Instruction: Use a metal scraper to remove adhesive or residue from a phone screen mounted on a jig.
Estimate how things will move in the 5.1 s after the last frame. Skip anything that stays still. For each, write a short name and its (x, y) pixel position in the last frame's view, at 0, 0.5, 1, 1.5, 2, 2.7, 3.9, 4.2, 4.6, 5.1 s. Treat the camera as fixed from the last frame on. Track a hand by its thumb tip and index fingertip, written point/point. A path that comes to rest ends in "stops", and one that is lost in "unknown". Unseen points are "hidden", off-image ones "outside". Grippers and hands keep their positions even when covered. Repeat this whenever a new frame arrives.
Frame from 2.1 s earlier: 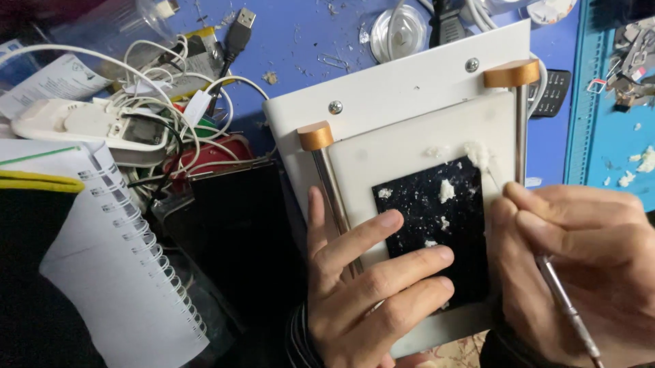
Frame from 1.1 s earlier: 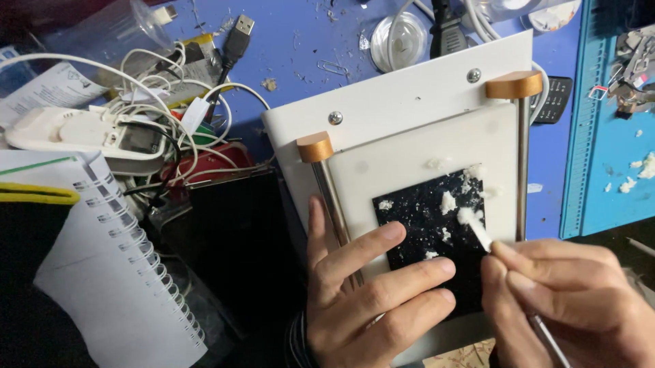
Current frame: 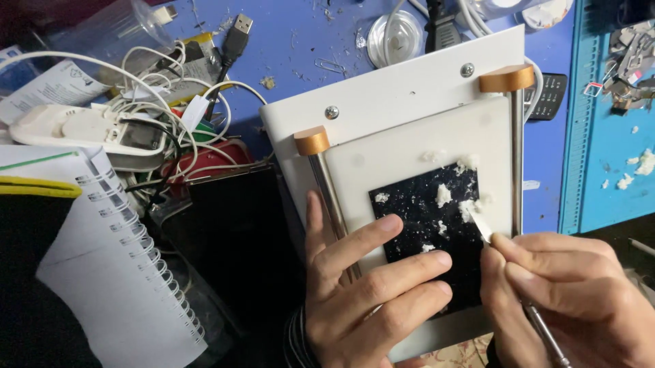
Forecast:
metal scraper with flat blade: (528, 306) (529, 305) (528, 284) (535, 278) (548, 305) (529, 313) (537, 299) (535, 283) (534, 306) (533, 298)
left hand: (438, 353)/(450, 298) (438, 352)/(450, 295) (442, 349)/(453, 293) (452, 344)/(452, 297) (455, 290)/(453, 297) (440, 356)/(454, 298) (441, 364)/(456, 296) outside/(455, 299) outside/(456, 298) outside/(456, 300)
right hand: (492, 258)/(535, 289) (495, 259)/(537, 293) (494, 237)/(533, 261) (501, 231)/(540, 253) (508, 245)/(531, 278) (494, 263)/(538, 296) (505, 249)/(545, 270) (498, 235)/(541, 258) (498, 263)/(534, 284) (500, 258)/(537, 287)

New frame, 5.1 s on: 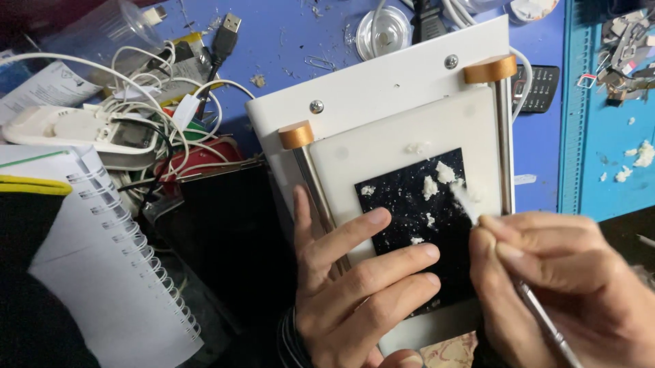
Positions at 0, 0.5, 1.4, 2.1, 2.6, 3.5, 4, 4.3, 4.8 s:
metal scraper with flat blade: (519, 284) (516, 275) (520, 285) (515, 311) (516, 293) (510, 299) (513, 308) (509, 322) (511, 326)
left hand: (421, 352)/(439, 287) (419, 359)/(439, 288) (412, 348)/(437, 286) (408, 352)/(436, 290) (416, 345)/(437, 283) (410, 354)/(434, 287) (407, 365)/(435, 290) (409, 366)/(434, 291) outside/(440, 294)
right hand: (487, 246)/(522, 273) (484, 231)/(520, 253) (486, 244)/(523, 264) (476, 268)/(518, 287) (480, 251)/(524, 271) (479, 254)/(516, 281) (481, 259)/(523, 283) (470, 283)/(508, 305) (479, 293)/(484, 300)

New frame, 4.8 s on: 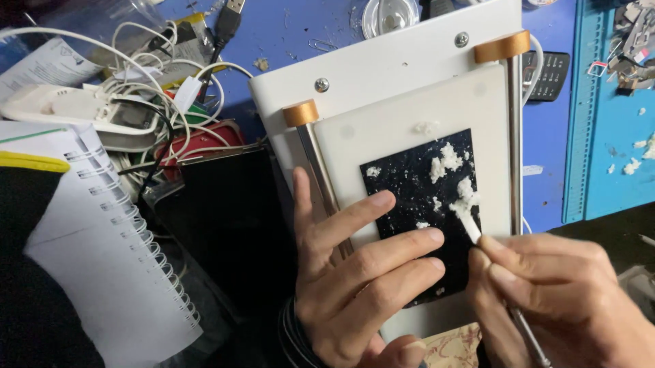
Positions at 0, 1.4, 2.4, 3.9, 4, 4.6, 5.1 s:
metal scraper with flat blade: (514, 311) (513, 292) (523, 288) (529, 282) (525, 282) (517, 305) (512, 299)
right hand: (481, 278)/(487, 286) (477, 255)/(509, 268) (491, 249)/(530, 254) (493, 238)/(535, 254) (492, 237)/(532, 262) (483, 264)/(516, 283) (477, 264)/(509, 280)

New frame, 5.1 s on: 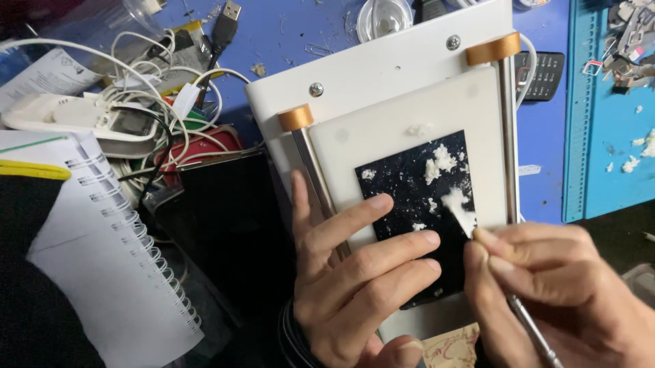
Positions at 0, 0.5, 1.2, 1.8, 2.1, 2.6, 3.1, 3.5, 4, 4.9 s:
metal scraper with flat blade: (513, 300) (519, 296) (517, 287) (527, 285) (530, 282) (522, 302) (518, 291) (522, 296) (524, 292) (522, 286)
right hand: (477, 264)/(510, 280) (484, 253)/(520, 281) (483, 250)/(522, 273) (493, 241)/(531, 255) (492, 234)/(531, 255) (485, 265)/(522, 280) (487, 255)/(522, 271) (489, 253)/(520, 273) (490, 249)/(523, 274) (486, 245)/(530, 272)

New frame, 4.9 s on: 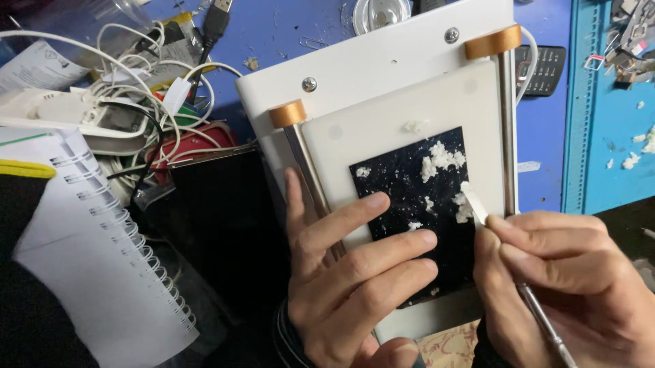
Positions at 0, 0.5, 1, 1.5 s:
left hand: (417, 342)/(437, 275) (415, 353)/(440, 276) (415, 358)/(439, 277) outside/(435, 296)

